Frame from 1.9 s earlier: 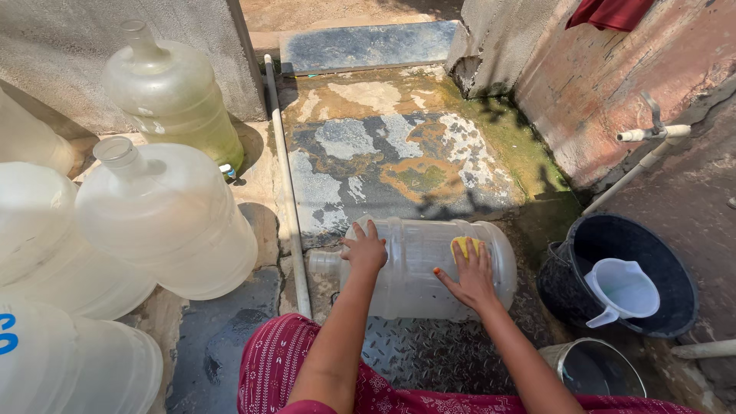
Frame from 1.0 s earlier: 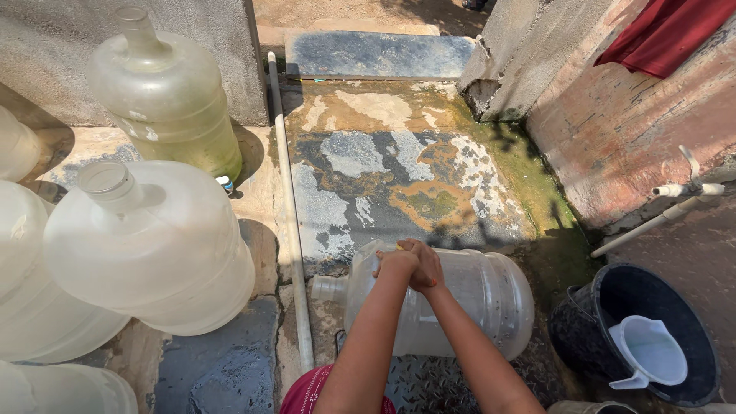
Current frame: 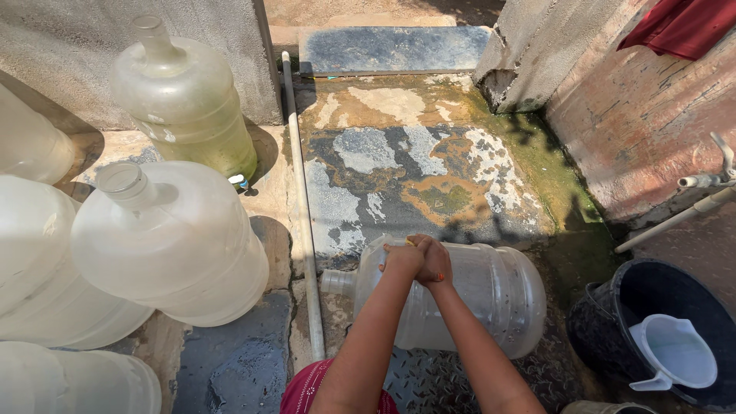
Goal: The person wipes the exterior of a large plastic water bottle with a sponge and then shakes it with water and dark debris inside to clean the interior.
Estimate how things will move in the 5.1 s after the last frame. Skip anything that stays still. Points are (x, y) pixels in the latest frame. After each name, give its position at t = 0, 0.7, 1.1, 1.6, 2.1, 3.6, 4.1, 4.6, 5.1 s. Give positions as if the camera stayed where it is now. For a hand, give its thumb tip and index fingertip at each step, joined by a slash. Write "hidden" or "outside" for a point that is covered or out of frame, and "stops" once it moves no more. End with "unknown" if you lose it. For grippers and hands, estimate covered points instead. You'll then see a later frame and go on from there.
large clear plastic water bottle: (444, 297) (445, 303) (440, 311) (454, 324) (457, 321) (465, 306) (460, 312) stops
yellow sponge: (412, 244) (411, 252) (458, 273) (484, 296) (483, 289) (493, 275) (485, 276) (483, 274) (441, 266)
left hand: (440, 282)/(427, 237) (438, 296)/(425, 245) (434, 302)/(415, 256) (312, 180)/(287, 162) (416, 313)/(415, 257) (419, 309)/(413, 250) (413, 320)/(402, 259) (411, 338)/(407, 260) (409, 344)/(407, 263)
right hand: (407, 252)/(409, 238) (404, 259)/(408, 245) (433, 289)/(454, 262) (457, 313)/(480, 284) (462, 309)/(478, 280) (465, 289)/(490, 266) (460, 291)/(481, 266) (459, 289)/(479, 264) (432, 273)/(439, 255)

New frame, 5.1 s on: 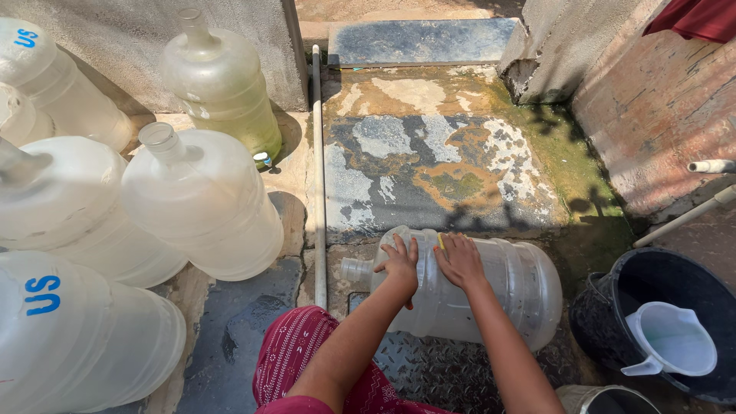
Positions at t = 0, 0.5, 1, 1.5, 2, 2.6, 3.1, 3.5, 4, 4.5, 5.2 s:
large clear plastic water bottle: (462, 286) (461, 288) (462, 289) (460, 288) (460, 283) (454, 299) (461, 300) stops
yellow sponge: (445, 243) (443, 243) (459, 261) (546, 282) (562, 305) (538, 277) (501, 266) (473, 259) (439, 249) (487, 258) (507, 272)
left hand: (409, 311)/(413, 238) (408, 312)/(413, 238) (410, 310)/(415, 237) (410, 306)/(414, 236) (415, 284)/(379, 227) (419, 300)/(379, 241) (414, 289)/(389, 239) (419, 295)/(385, 240) (424, 295)/(384, 243) stops
right hand: (436, 248)/(444, 233) (431, 248)/(443, 234) (439, 282)/(458, 251) (525, 291)/(553, 271) (533, 289)/(550, 297) (511, 277)/(538, 267) (400, 261)/(411, 239) (409, 257)/(409, 241) (431, 253)/(441, 240) (463, 260)/(495, 248) (478, 289)/(509, 260)

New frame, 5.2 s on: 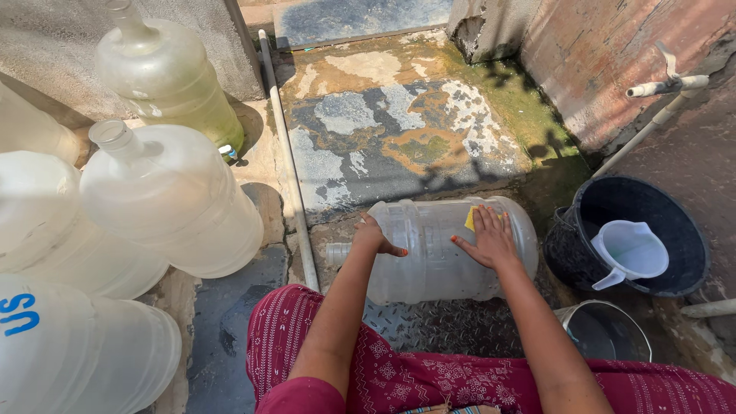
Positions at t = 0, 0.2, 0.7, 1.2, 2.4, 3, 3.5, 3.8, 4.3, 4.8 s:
yellow sponge: (476, 220) (475, 220) (473, 220) (471, 219) (473, 215) (472, 214) (439, 219) (432, 213) (419, 217) (518, 220)
left hand: (406, 255)/(359, 212) (404, 256)/(358, 213) (403, 259)/(377, 203) stops
right hand: (452, 239)/(476, 208) (449, 249)/(478, 209) (445, 256)/(474, 208) (444, 255)/(472, 207) (444, 251)/(473, 205) (445, 250)/(473, 205) (419, 242)/(432, 207) (411, 232)/(425, 203) (408, 238)/(409, 210) (500, 233)/(525, 210)

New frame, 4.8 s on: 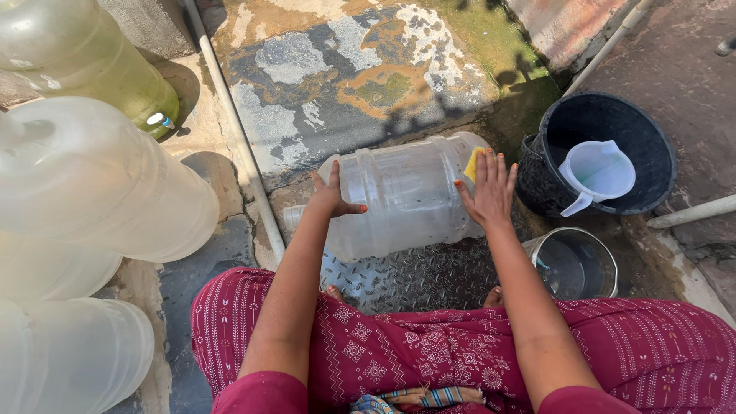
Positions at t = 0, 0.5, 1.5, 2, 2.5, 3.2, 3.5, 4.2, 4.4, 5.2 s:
yellow sponge: (477, 166) (499, 178) (440, 154) (407, 174) (374, 194) (461, 167) stops
left hand: (364, 215)/(330, 163) (364, 214)/(330, 160) (364, 216)/(331, 164) (359, 212)/(333, 164) (359, 229)/(330, 161) stops
right hand: (458, 182)/(484, 154) (488, 177)/(506, 169) (416, 171)/(439, 145) (333, 189)/(344, 165) (370, 212)/(371, 179) (441, 179)/(463, 155) stops

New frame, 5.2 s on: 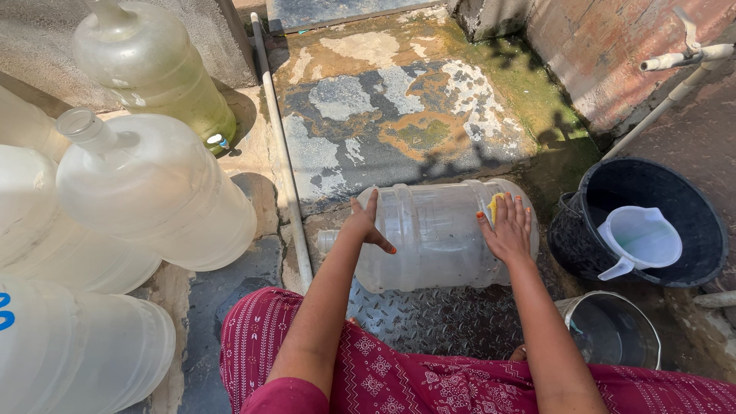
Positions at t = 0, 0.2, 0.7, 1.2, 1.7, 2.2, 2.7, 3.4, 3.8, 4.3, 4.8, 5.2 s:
yellow sponge: (498, 207) (498, 207) (418, 202) (393, 217) (415, 205) (450, 205) (423, 211) (525, 218) (532, 223) (457, 205) (484, 199) (401, 209)
left hand: (392, 254)/(372, 189) (392, 254)/(372, 189) (393, 256)/(373, 189) (394, 259)/(375, 192) (392, 259)/(373, 191) (393, 258)/(373, 192) (394, 257)/(373, 190) (389, 230)/(348, 215) (386, 221)/(342, 207) (388, 216)/(365, 191) (389, 217)/(367, 193) (383, 207)/(368, 193)
right hand: (479, 216)/(501, 196) (472, 215)/(502, 196) (397, 218)/(420, 190) (390, 231)/(388, 205) (393, 233)/(415, 193) (425, 224)/(451, 193) (413, 222)/(426, 197) (516, 224)/(530, 210) (512, 215)/(533, 223) (424, 222)/(448, 199) (457, 211)/(482, 187) (387, 233)/(391, 209)

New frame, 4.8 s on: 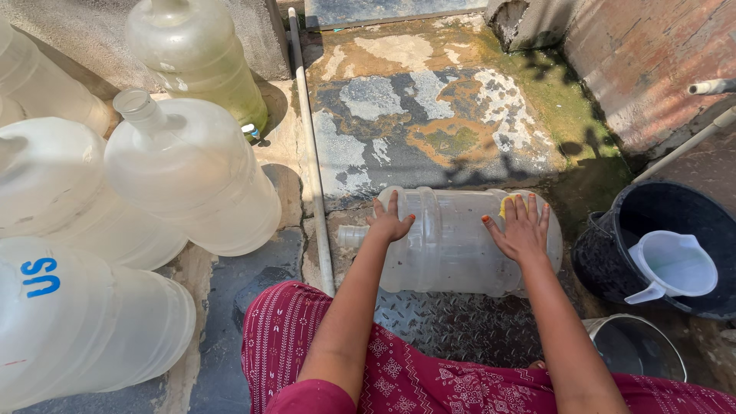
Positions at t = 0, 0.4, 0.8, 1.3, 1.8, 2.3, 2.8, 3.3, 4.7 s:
yellow sponge: (512, 209) (428, 211) (425, 211) (422, 211) (426, 199) (489, 206) (429, 222) (559, 237) (481, 219)
left hand: (411, 218)/(391, 191) (408, 207)/(392, 192) (404, 212)/(393, 191) (402, 210)/(395, 191) (398, 209)/(393, 192) (398, 206)/(393, 189) (396, 204)/(390, 187) (399, 202)/(393, 185) (403, 217)/(385, 194)
right hand: (484, 218)/(510, 197) (412, 234)/(417, 210) (456, 197)/(473, 190) (411, 239)/(412, 211) (413, 210)/(415, 193) (472, 221)/(483, 196) (403, 258)/(421, 220) (536, 244)/(566, 230) (450, 243)/(474, 212)

